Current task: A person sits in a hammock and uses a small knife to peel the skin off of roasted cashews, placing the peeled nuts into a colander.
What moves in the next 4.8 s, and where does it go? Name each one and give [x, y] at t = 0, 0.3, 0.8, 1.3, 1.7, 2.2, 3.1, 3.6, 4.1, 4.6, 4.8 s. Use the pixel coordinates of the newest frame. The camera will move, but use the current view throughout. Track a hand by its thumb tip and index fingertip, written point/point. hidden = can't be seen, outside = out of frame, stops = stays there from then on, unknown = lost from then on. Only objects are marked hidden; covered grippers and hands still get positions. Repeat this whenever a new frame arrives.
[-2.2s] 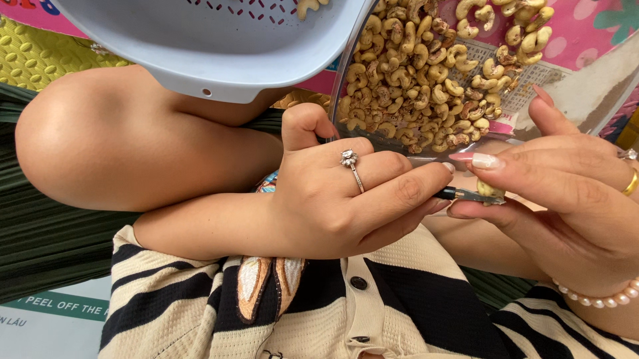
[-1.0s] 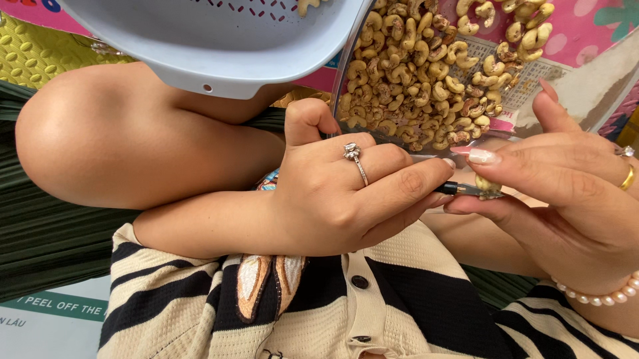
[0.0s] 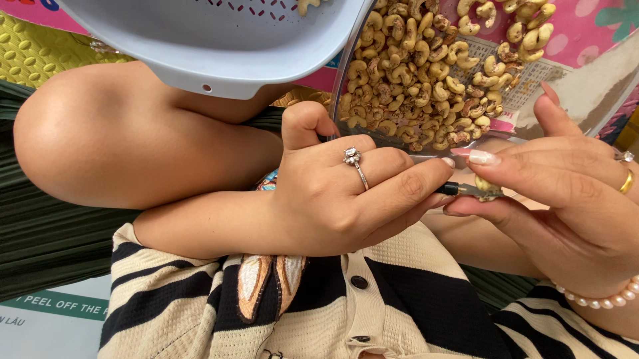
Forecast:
small black-handled knife: [459, 188] [460, 187] [460, 191] [459, 198] [456, 191] [455, 201] [458, 205] [461, 201] [455, 196] [459, 209] [461, 210]
cashew nut: [486, 186] [486, 186] [490, 187] [491, 195] [497, 193] [492, 196] [487, 201] [489, 199] [500, 195] [509, 197] [509, 199]
left hand: [433, 178]/[448, 162] [429, 178]/[446, 163] [433, 182]/[453, 165] [439, 203]/[448, 176] [431, 190]/[445, 168] [438, 203]/[441, 180] [459, 219]/[442, 175] [447, 204]/[444, 177] [436, 200]/[446, 176] [446, 218]/[448, 183] [450, 218]/[447, 182]
right hand: [456, 203]/[487, 163] [451, 208]/[479, 158] [464, 204]/[482, 162] [467, 203]/[490, 173] [460, 215]/[491, 169] [470, 210]/[494, 171] [460, 209]/[482, 171] [462, 209]/[486, 171] [461, 218]/[496, 164] [464, 243]/[516, 170] [466, 243]/[511, 170]

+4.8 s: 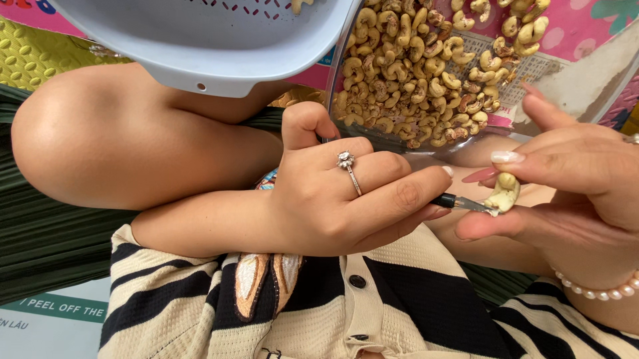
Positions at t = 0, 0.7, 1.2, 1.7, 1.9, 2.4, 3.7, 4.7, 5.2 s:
small black-handled knife: [455, 201] [460, 199] [454, 195] [459, 194] [456, 189] [459, 204] [451, 201] [444, 190] [443, 185]
cashew nut: [506, 192] [498, 188] [502, 188] [494, 185] [501, 198] [503, 196] [499, 195] [499, 197] [504, 184]
left hand: [444, 209]/[442, 175] [461, 209]/[446, 168] [444, 185]/[442, 166] [439, 188]/[447, 164] [428, 180]/[441, 162] [448, 213]/[447, 176] [435, 203]/[437, 171] [427, 186]/[431, 162] [425, 194]/[436, 165]
right hand: [464, 238]/[507, 163] [458, 233]/[499, 162] [460, 227]/[509, 163] [450, 216]/[497, 165] [457, 217]/[503, 170] [466, 237]/[510, 165] [453, 218]/[500, 160] [459, 208]/[509, 170] [484, 195]/[506, 158]

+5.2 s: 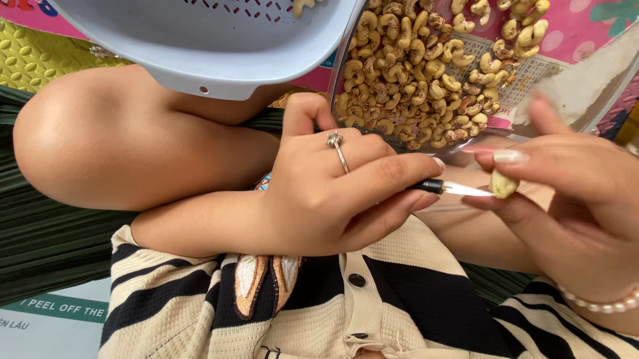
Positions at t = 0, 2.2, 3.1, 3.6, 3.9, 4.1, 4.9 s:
small black-handled knife: [442, 186] [337, 182] [398, 191] [387, 186] [407, 179] [411, 169] [431, 207]
cashew nut: hidden hidden [423, 150] [497, 158] [513, 134] [505, 140] [457, 201]
left hand: [425, 195]/[436, 166] [331, 197]/[357, 186] [386, 201]/[394, 178] [377, 198]/[395, 183] [394, 192]/[410, 178] [401, 185]/[413, 168] [418, 215]/[433, 195]
right hand: [483, 196]/[505, 159] [395, 58]/[397, 29] [421, 193]/[434, 154] [523, 157]/[477, 146] [534, 136]/[526, 120] [468, 179]/[503, 118] [455, 209]/[469, 184]

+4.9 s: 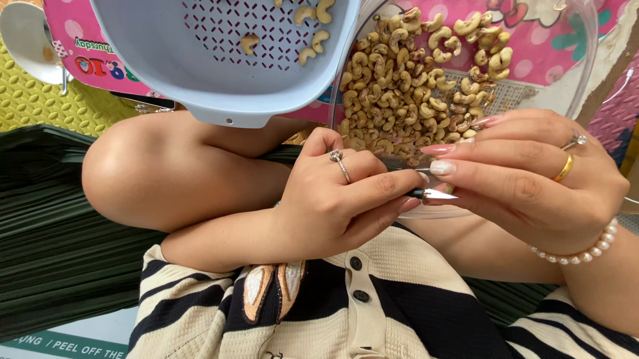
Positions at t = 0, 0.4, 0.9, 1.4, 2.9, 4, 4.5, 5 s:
small black-handled knife: [422, 193] [425, 191] [427, 186] [426, 185] [421, 175] [421, 180] [417, 176] [394, 153]
cashew nut: [444, 186] [449, 188] [455, 190] [458, 187] [461, 181] [460, 185] [463, 155] [482, 130]
left hand: [412, 202]/[422, 183] [414, 197]/[421, 178] [413, 193]/[422, 174] [417, 194]/[422, 172] [412, 178]/[415, 161] [413, 187]/[413, 166] [412, 184]/[410, 155] [382, 163]/[386, 139]
right hand: [444, 195]/[451, 169] [432, 196]/[450, 175] [434, 196]/[456, 169] [435, 196]/[461, 169] [441, 205]/[468, 162] [442, 198]/[463, 171] [465, 171]/[460, 137] [487, 136]/[481, 114]

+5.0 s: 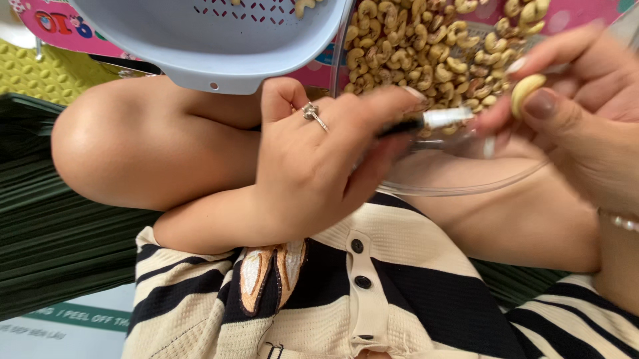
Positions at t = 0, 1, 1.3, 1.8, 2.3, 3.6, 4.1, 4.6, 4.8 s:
small black-handled knife: [420, 122] [325, 129] [350, 134] [336, 154] [395, 145] [456, 117] [453, 116] [457, 128] [458, 126]
cashew nut: hidden hidden hidden hidden [440, 117] [464, 120] [456, 138] [459, 132] [462, 131]
left hand: [405, 134]/[411, 104] [321, 129]/[306, 116] [340, 139]/[311, 132] [318, 158]/[305, 144] [362, 166]/[383, 135] [429, 119]/[443, 103] [435, 129]/[442, 104] [437, 136]/[444, 112] [437, 132]/[445, 107]
right hand: [532, 100]/[522, 74] [437, 99]/[529, 138] [415, 144]/[405, 140] [348, 70]/[359, 43] [440, 116]/[451, 82] [468, 131]/[469, 132] [459, 143]/[462, 149] [465, 142]/[468, 150] [467, 140]/[469, 151]

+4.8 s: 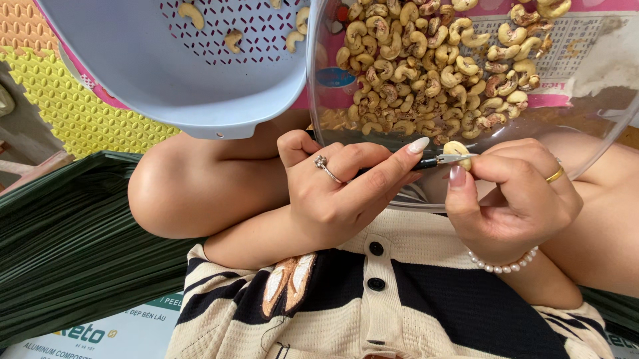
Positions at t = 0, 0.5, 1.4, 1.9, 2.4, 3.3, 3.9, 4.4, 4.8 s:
small black-handled knife: [433, 162] [429, 164] [421, 161] [408, 150] [424, 177] stops
cashew nut: [458, 153] [465, 156] [457, 169] [450, 161] [461, 158] [454, 163] [461, 163] [460, 165] [449, 163]
left hand: [415, 167]/[415, 145] [412, 173]/[412, 150] [402, 172]/[402, 149] [390, 162]/[393, 142] [406, 184]/[408, 163] [395, 168]/[408, 157] [381, 168]/[407, 157] [396, 172]/[409, 160] [390, 166]/[409, 158]
right hand: [463, 164]/[469, 173] [467, 167]/[474, 173] [457, 174]/[464, 180] [451, 168]/[459, 166] [441, 174]/[466, 167] [442, 176]/[459, 166] [455, 179]/[467, 177] [456, 183]/[463, 179] [446, 181]/[455, 182]

